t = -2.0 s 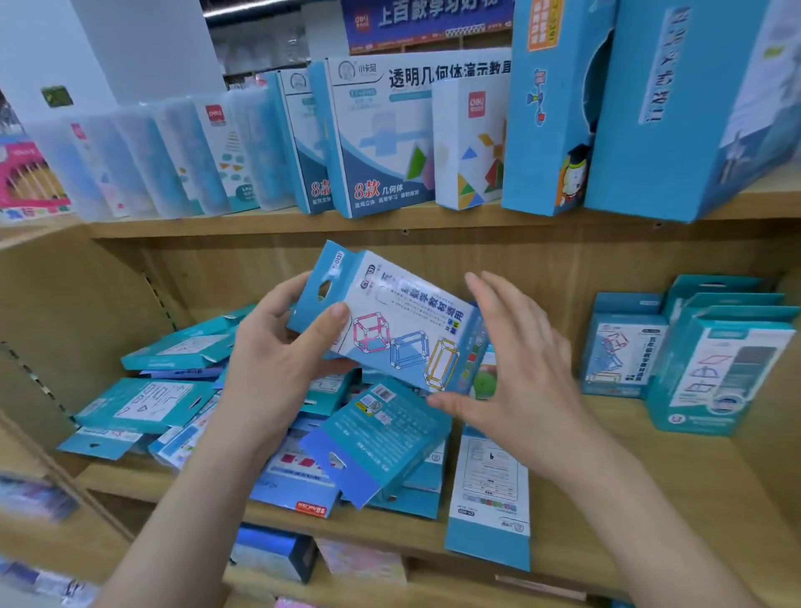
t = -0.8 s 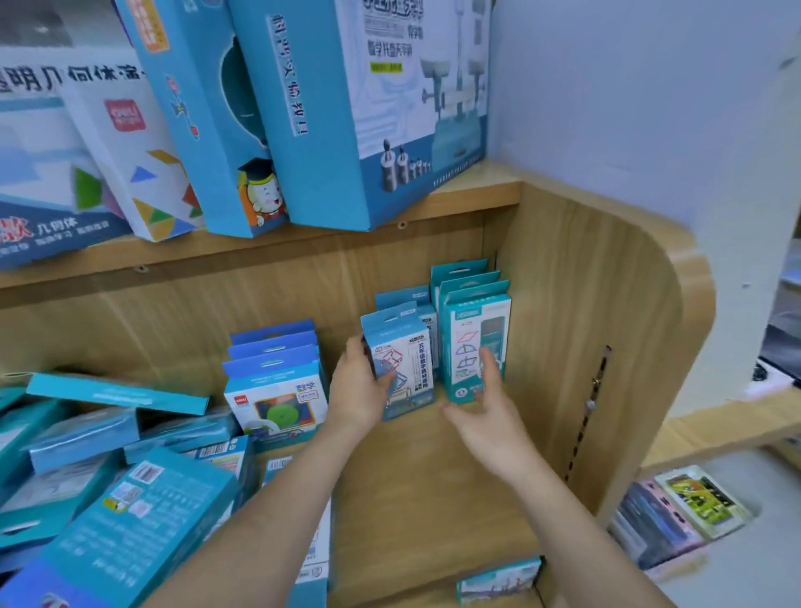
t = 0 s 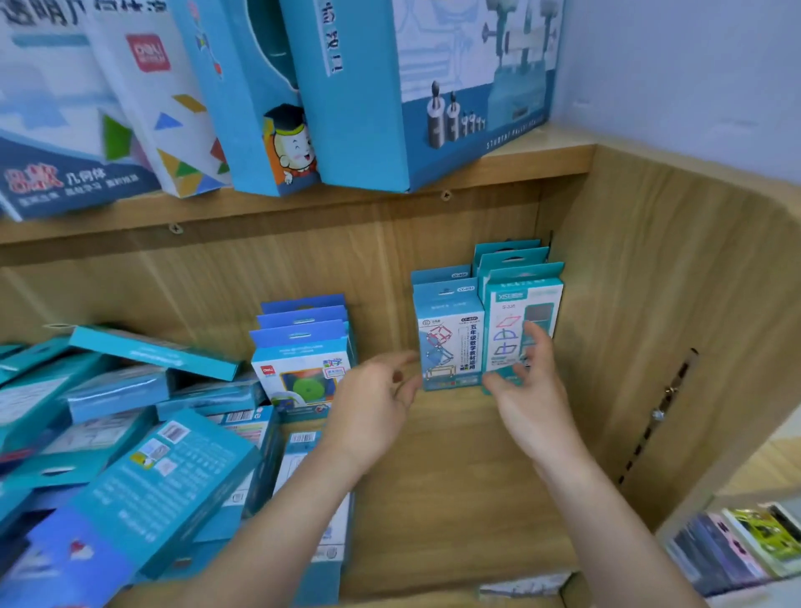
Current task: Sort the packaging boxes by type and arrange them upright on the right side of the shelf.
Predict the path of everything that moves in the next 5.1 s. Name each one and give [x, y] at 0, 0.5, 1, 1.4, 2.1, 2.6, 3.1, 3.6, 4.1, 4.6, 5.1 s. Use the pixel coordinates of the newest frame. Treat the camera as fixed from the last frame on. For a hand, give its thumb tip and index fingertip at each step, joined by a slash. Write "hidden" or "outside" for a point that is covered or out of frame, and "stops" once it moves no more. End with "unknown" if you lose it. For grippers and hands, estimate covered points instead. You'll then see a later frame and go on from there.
light blue box with wireframe cube drawings: [319, 514] [313, 502] [301, 490] [331, 488] [383, 472] [371, 470] stops
purple-topped Deli box with green disc window: [144, 501] [144, 501] [144, 501] [144, 501] [144, 501] [144, 501] [146, 500] [63, 475] [51, 499] [194, 424] [301, 373]
left hand: [417, 376]/[418, 350] outside/[340, 487] [217, 431]/[231, 449] [278, 507]/[280, 455] [351, 511]/[343, 457] [238, 539]/[260, 497] [15, 551]/[83, 501] outside outside [108, 446]/[102, 408] [233, 495]/[248, 436]
right hand: [482, 377]/[516, 321] [386, 496]/[380, 412] [314, 520]/[316, 453] [347, 495]/[358, 441] [369, 519]/[384, 411] [342, 482]/[338, 405] [132, 588]/[115, 479] [28, 455]/[56, 431] outside/[51, 464] [177, 438]/[190, 347] [307, 369]/[311, 328]

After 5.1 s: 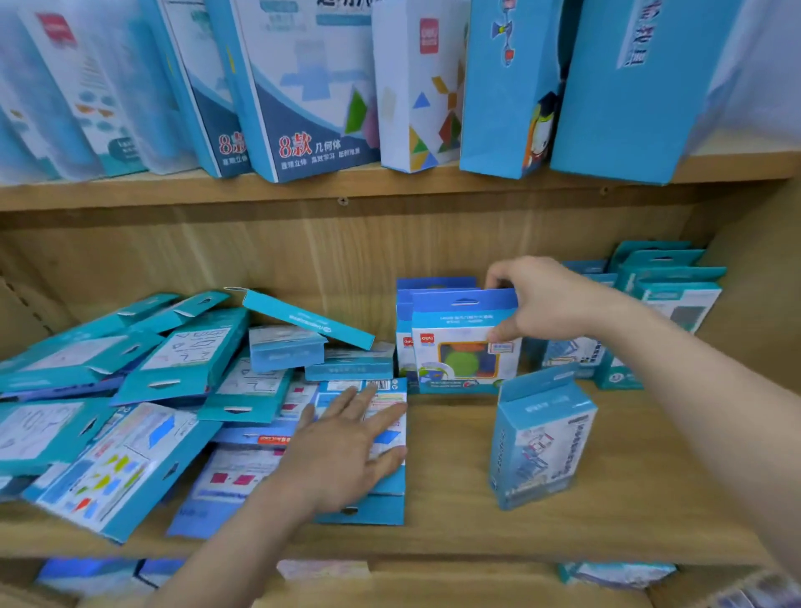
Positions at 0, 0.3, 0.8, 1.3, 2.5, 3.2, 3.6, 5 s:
light blue box with wireframe cube drawings: [542, 439] [542, 439] [542, 439] [542, 439] [548, 439] [577, 370] [581, 346] [587, 344]
purple-topped Deli box with green disc window: [464, 343] [461, 363] [447, 361] stops
left hand: [403, 446]/[404, 396] [409, 467]/[407, 407] [414, 384]/[404, 341] [424, 347]/[410, 323] [530, 389]/[516, 420] [575, 359]/[568, 329] [580, 338]/[562, 302] [268, 385]/[290, 377]
right hand: [483, 340]/[489, 302] [476, 356]/[480, 318] [462, 352]/[479, 309] [472, 313]/[462, 316] [572, 368]/[559, 393] [622, 367]/[636, 330] [601, 374]/[638, 320] [402, 371]/[383, 353]

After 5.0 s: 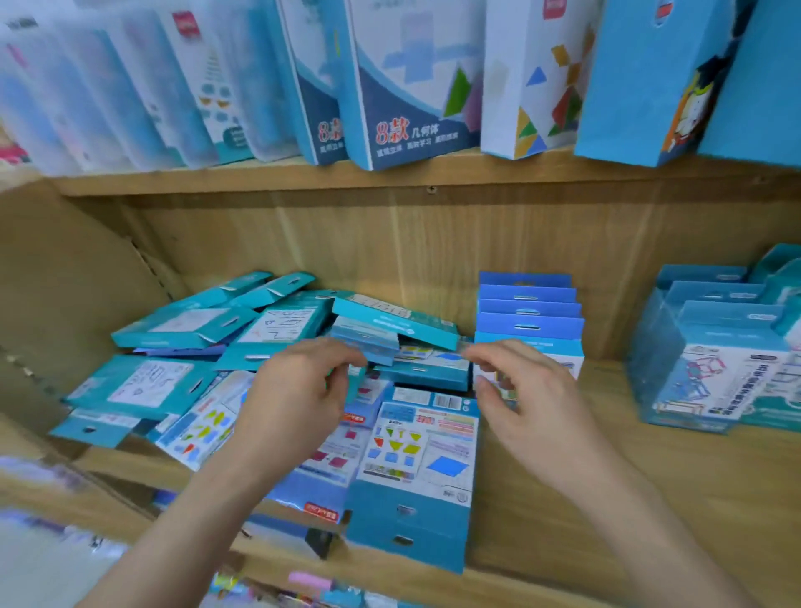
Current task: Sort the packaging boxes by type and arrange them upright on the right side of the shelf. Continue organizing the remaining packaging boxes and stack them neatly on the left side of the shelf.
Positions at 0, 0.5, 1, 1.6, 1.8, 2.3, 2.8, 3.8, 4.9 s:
light blue box with wireframe cube drawings: [364, 338] [347, 338] [303, 292] [200, 304] [198, 308] [206, 302] [272, 324] [386, 449] [693, 420]
slim teal magnetic geometry box: [397, 318] [397, 318] [397, 318] [389, 332] [344, 287] [324, 311] [396, 350] [545, 500] outside
left hand: [341, 370]/[361, 365] [302, 339]/[316, 314] [269, 289]/[272, 271] [160, 288]/[171, 282] [155, 291]/[165, 279] [163, 291]/[174, 271] [236, 312]/[235, 270] [393, 437]/[386, 380] [674, 455]/[649, 396]
right hand: [476, 373]/[457, 351] [357, 340]/[355, 315] [363, 260]/[349, 259] [375, 340]/[364, 318] [352, 291]/[350, 281] [336, 281]/[333, 269] [404, 295]/[416, 244] [499, 459]/[596, 387] [778, 393]/outside

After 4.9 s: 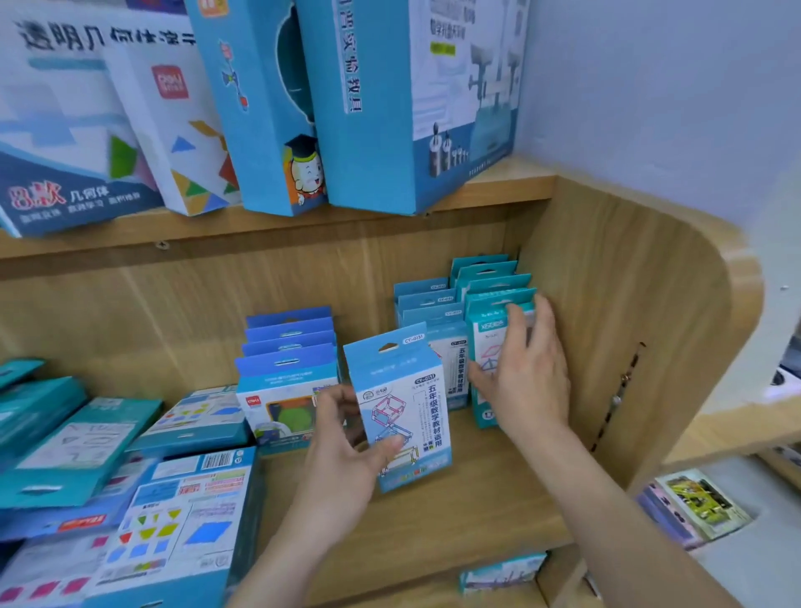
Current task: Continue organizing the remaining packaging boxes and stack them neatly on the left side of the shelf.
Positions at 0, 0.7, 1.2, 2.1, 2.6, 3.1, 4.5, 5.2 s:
light blue box with wireframe cube drawings: [400, 407] [418, 395] [420, 383] [443, 376] stops
teal box with blue and yellow polygon pictures: [194, 420] [194, 420] [194, 420] [194, 420] [194, 420] [194, 420] [146, 375] [20, 413]
left hand: [398, 440]/[369, 398] [419, 416]/[392, 386] [419, 402]/[396, 370] [432, 392]/[417, 357] [424, 389]/[400, 342] [381, 408]/[394, 400] [104, 371]/[111, 383] outside
right hand: [470, 367]/[515, 309] [485, 387]/[497, 351] [506, 391]/[511, 346] [478, 396]/[489, 347] [480, 398]/[493, 344] [456, 417]/[446, 400] outside/[143, 488] [135, 441]/[151, 378]

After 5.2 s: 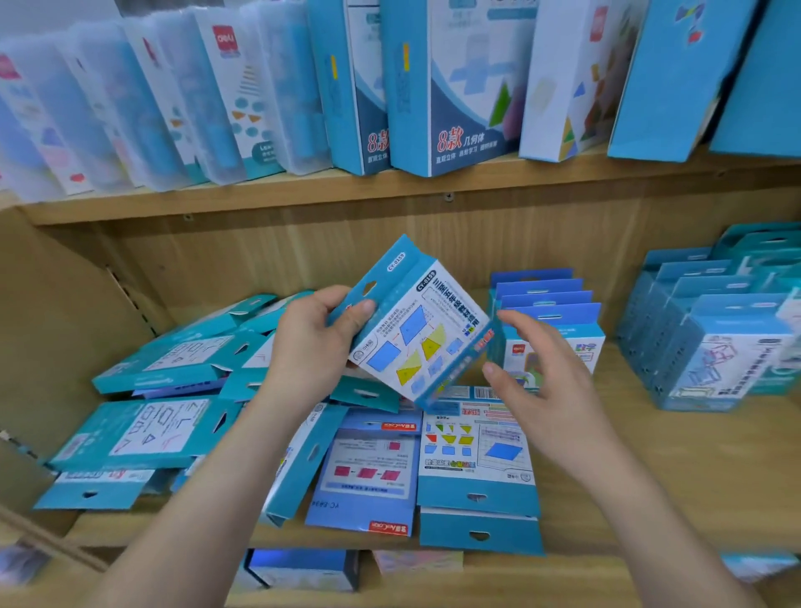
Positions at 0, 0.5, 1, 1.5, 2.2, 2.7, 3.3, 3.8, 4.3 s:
teal box with blue and yellow polygon pictures: [413, 326] [460, 309] [459, 316] [470, 314] [468, 293] stops
teal box with blue and yellow polygon pictures: [477, 449] [477, 449] [477, 449] [477, 449] [477, 449] [477, 449] [480, 445] [499, 393] [491, 376]
left hand: [370, 295]/[380, 308] [440, 281]/[437, 286] [441, 317]/[448, 286] [454, 309]/[461, 287] [556, 347]/[545, 321] [541, 343]/[534, 308] [494, 503]/[485, 423] [460, 339]/[466, 368] [473, 376]/[468, 344]
right hand: [485, 365]/[493, 312] [560, 327]/[563, 281] [534, 349]/[545, 260] [533, 354]/[533, 281] [619, 269]/[593, 288] [622, 277]/[628, 269] [529, 435]/[514, 410] [536, 395]/[540, 355] [535, 396]/[552, 353]

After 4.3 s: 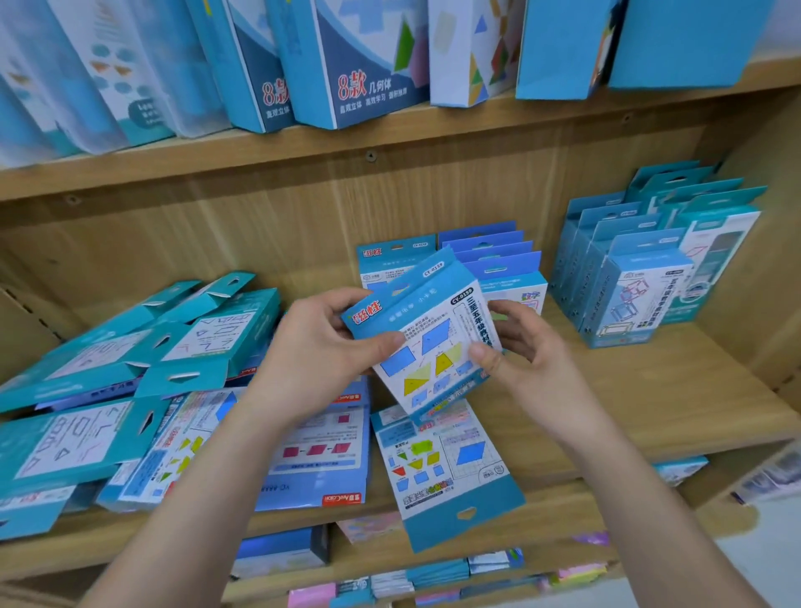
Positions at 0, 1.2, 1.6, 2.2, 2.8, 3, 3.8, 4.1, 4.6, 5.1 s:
teal box with blue and yellow polygon pictures: [425, 336] [403, 296] stops
teal box with blue and yellow polygon pictures: [444, 469] [439, 460] [430, 466] [495, 435] [540, 414] stops
slim teal magnetic geometry box: [315, 344] [315, 344] [315, 344] [315, 344] [315, 344] [315, 344] [283, 336] [292, 341] [304, 336] [311, 301]
periwinkle area-learning box with red squares: [348, 391] [348, 391] [348, 391] [348, 391] [348, 391] [348, 391] [340, 381] [335, 371] [375, 331] [457, 324]
left hand: [402, 336]/[395, 304] [384, 284]/[362, 243] [367, 297]/[381, 270] [475, 439]/[487, 408] [348, 441]/[357, 406] [269, 479]/[269, 434] [279, 374]/[300, 343] [297, 374]/[317, 340] [322, 296]/[331, 276] [269, 248]/[277, 256]
right hand: [468, 348]/[481, 305] [449, 493]/[428, 386] [448, 541]/[421, 402] [511, 504]/[491, 380] [430, 408]/[407, 353] [360, 419]/[333, 350] [347, 384]/[309, 346] [347, 357]/[314, 323] [383, 305]/[363, 285] [485, 288]/[478, 294]

